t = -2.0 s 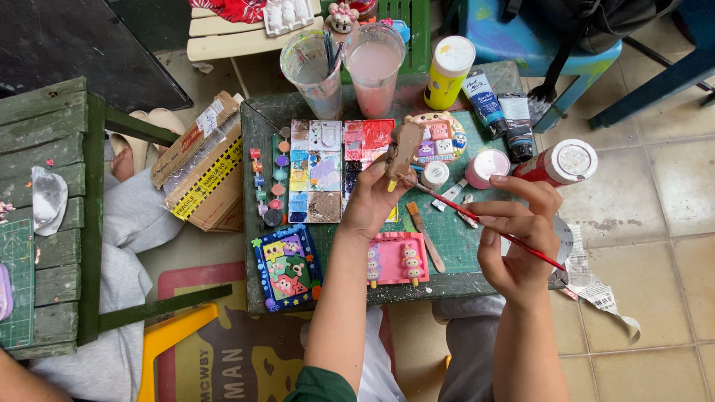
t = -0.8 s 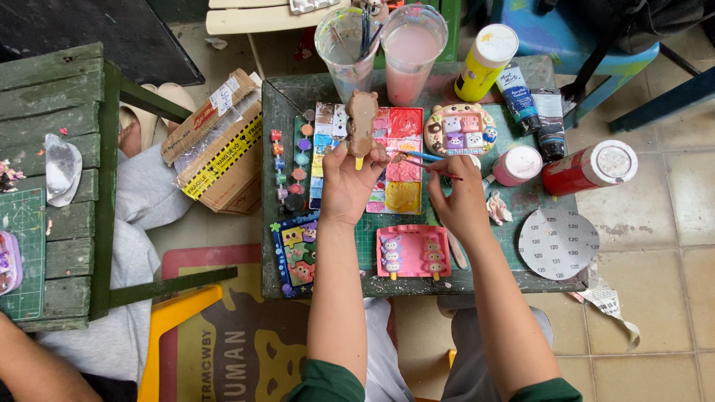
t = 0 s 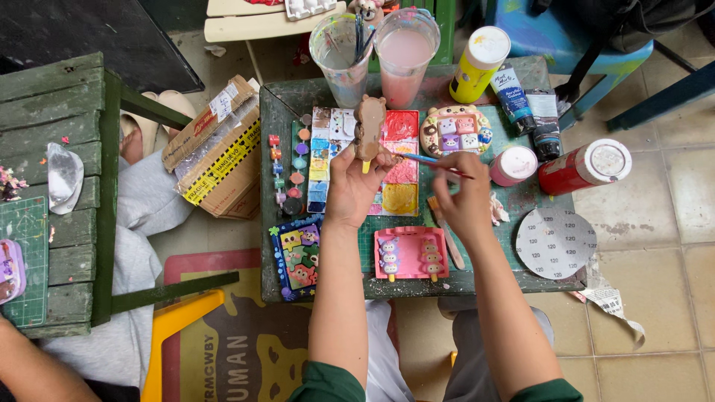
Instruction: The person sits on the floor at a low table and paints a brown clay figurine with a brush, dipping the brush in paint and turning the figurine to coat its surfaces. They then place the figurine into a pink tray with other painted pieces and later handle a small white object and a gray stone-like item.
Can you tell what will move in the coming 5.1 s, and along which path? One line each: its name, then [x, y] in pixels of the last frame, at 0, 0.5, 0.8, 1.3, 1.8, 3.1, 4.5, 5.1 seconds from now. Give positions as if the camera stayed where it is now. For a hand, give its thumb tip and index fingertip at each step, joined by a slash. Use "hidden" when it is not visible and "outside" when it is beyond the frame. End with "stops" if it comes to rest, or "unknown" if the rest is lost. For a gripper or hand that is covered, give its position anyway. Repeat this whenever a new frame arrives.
brown clay popsicle figurine: [369, 130] [386, 141] [497, 154] [501, 184] [463, 192] [391, 172] [472, 188] [479, 192]
thin red paintbrush: [433, 166] [454, 204] [635, 244] [603, 256] [552, 266] [457, 198] [532, 211] [531, 219]
left hand: [348, 148]/[375, 150] [355, 153]/[378, 147] [468, 167]/[491, 159] [482, 197]/[502, 188] [439, 203]/[461, 199] [372, 188]/[398, 187] [453, 208]/[475, 209] [460, 209]/[481, 213]
right hand: [439, 172]/[443, 166] [455, 209]/[463, 206] [640, 244]/[660, 243] [599, 258]/[611, 261] [550, 268]/[563, 273] [457, 199]/[458, 197] [536, 217]/[537, 216] [536, 223]/[536, 220]

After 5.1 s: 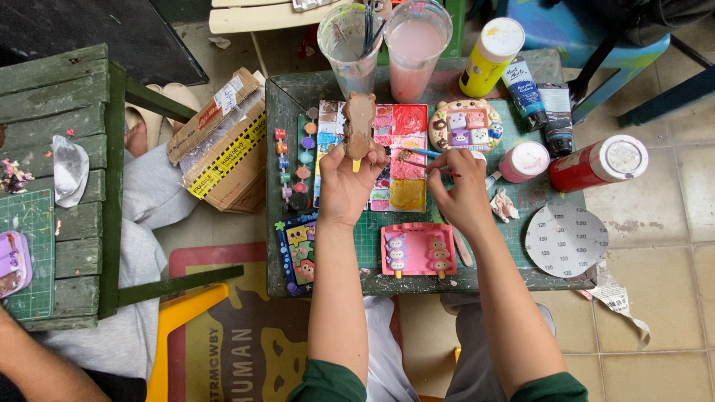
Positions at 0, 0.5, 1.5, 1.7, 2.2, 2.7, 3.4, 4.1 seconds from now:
brown clay popsicle figurine: [359, 128] [354, 127] [373, 142] [361, 143] [336, 146] [332, 150] [306, 153] [298, 156]
thin red paintbrush: [430, 168] [424, 166] [457, 209] [429, 214] [385, 216] [379, 223] [346, 227] [334, 233]
left hand: [337, 147]/[364, 153] [332, 148]/[360, 152] [347, 153]/[375, 149] [336, 155]/[365, 159] [309, 158]/[339, 150] [304, 161]/[336, 149] [278, 165]/[312, 153] [271, 166]/[306, 155]
right hand: [435, 172]/[436, 168] [425, 178]/[426, 175] [478, 219]/[477, 218] [445, 226]/[446, 221] [398, 229]/[399, 225] [391, 236]/[390, 231] [356, 241]/[352, 236] [347, 242]/[345, 236]

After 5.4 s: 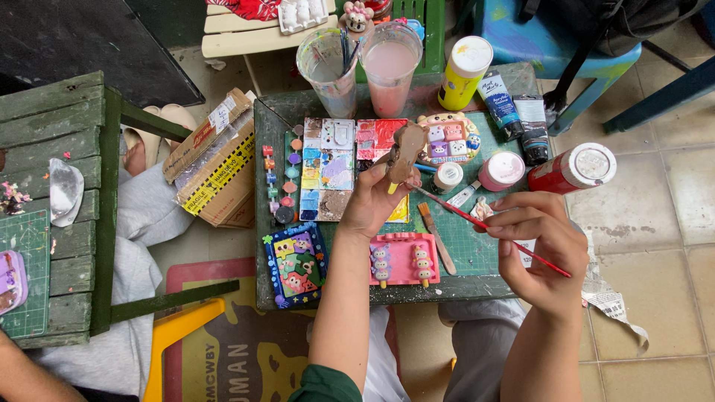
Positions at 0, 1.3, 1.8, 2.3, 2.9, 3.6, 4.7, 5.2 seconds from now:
brown clay popsicle figurine: [406, 155] [396, 148] [396, 145] [397, 146] [390, 144] [386, 143] [381, 140] [379, 139]
thin red paintbrush: [487, 228] [477, 211] [478, 201] [466, 206] [456, 194] [444, 198] [461, 178] [458, 178]
left hand: [381, 167]/[409, 155] [374, 159]/[400, 152] [373, 157]/[402, 146] [373, 156]/[399, 149] [365, 154]/[393, 149] [362, 153]/[383, 150] [356, 148]/[384, 144] [355, 148]/[382, 142]
right hand: [501, 238]/[502, 233] [489, 223]/[491, 220] [492, 215]/[492, 211] [480, 213]/[481, 210] [465, 207]/[466, 205] [456, 215]/[452, 207] [482, 186]/[478, 183] [474, 190]/[471, 188]

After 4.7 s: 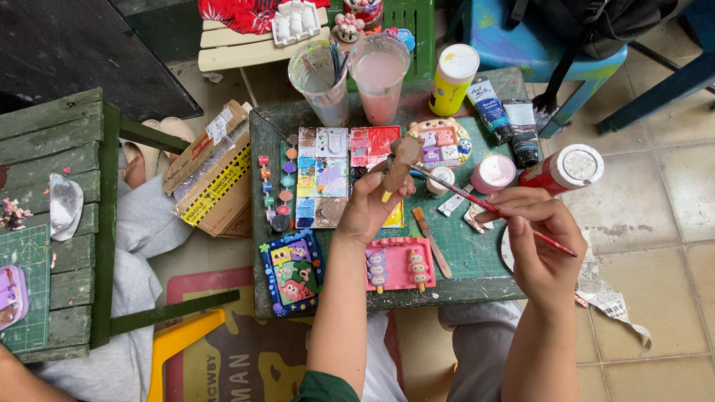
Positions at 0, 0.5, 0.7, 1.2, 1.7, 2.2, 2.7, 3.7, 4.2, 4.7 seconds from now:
brown clay popsicle figurine: [401, 166] [398, 165] [398, 164] [394, 164] [392, 164] [395, 159] [406, 154] [382, 150] [402, 161] [422, 169]
thin red paintbrush: [492, 209] [489, 209] [487, 209] [480, 207] [478, 206] [472, 204] [495, 197] [494, 163] [465, 184] [476, 193]
left hand: [376, 176]/[404, 170] [375, 175]/[401, 167] [374, 175]/[399, 169] [370, 173]/[398, 167] [368, 173]/[394, 165] [369, 169]/[396, 161] [381, 167]/[403, 160] [358, 164]/[383, 171] [378, 177]/[405, 188] [399, 186]/[426, 189]
right hand: [515, 217]/[511, 214] [506, 221]/[504, 220] [502, 221]/[500, 218] [496, 220]/[494, 216] [486, 220]/[486, 212] [484, 215]/[480, 206] [496, 206]/[493, 200] [508, 163]/[498, 160] [471, 193]/[469, 189] [481, 200]/[481, 196]

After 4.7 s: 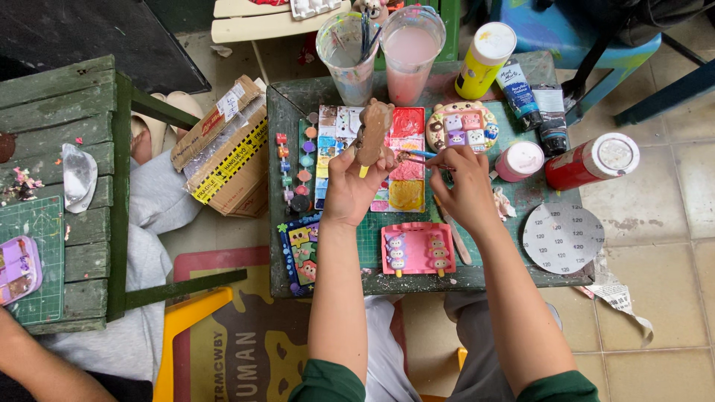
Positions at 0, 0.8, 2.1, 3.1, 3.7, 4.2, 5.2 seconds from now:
brown clay popsicle figurine: [371, 135] [404, 140] stops
thin red paintbrush: [429, 163] [513, 180] [510, 176] [491, 172] [488, 170] [482, 177] [491, 172]
left hand: [348, 151]/[375, 155] [380, 150]/[402, 157] [380, 149]/[403, 150] [380, 150]/[405, 145] stops
right hand: [433, 171]/[433, 166] [534, 190]/[531, 184] [526, 185]/[526, 183] [508, 186]/[508, 182] [505, 188]/[501, 175] [499, 193]/[493, 183] [506, 190]/[501, 181]

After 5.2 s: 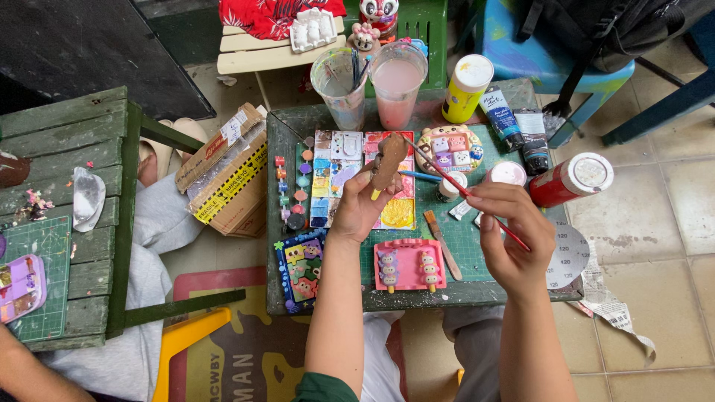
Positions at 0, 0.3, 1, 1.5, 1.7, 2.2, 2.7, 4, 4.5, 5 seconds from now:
thin red paintbrush: [467, 194] [458, 200] [460, 198] [476, 199] [466, 213] [474, 210] [477, 217] [472, 219] [499, 199] [488, 200]
left hand: [365, 174]/[390, 165] [362, 174]/[387, 166] [365, 173]/[390, 163] [365, 172]/[390, 164] [364, 173]/[389, 163] [367, 171]/[394, 163] [368, 171]/[393, 163] [373, 168]/[397, 165] [376, 168]/[401, 163] [378, 168]/[405, 162]
right hand: [482, 211]/[477, 203] [477, 216]/[470, 208] [478, 215]/[472, 205] [494, 213]/[488, 206] [486, 221]/[479, 217] [498, 225]/[488, 217] [499, 231]/[489, 223] [493, 232]/[484, 226] [521, 215]/[512, 207] [506, 215]/[500, 208]

